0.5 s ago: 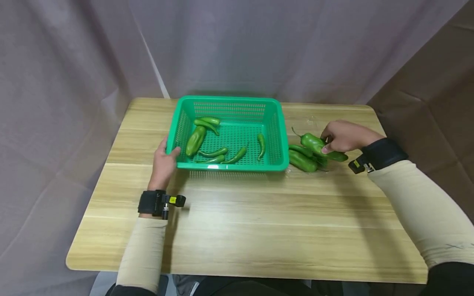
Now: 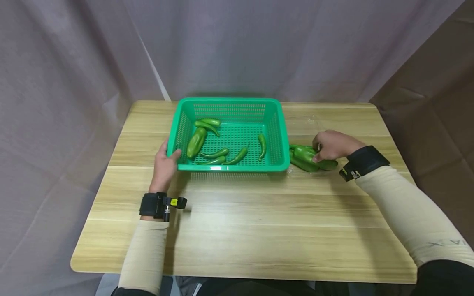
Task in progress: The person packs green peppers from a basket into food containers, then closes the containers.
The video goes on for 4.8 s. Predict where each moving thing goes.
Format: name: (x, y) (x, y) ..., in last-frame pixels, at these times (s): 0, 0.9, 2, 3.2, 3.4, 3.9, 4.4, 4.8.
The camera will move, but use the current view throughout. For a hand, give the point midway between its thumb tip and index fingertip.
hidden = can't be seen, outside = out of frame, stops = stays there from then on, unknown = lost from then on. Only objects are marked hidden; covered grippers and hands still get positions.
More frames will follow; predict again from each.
right hand: (320, 157) (323, 155) (313, 153) (318, 149) (317, 152) (321, 153) (314, 146) (266, 126)

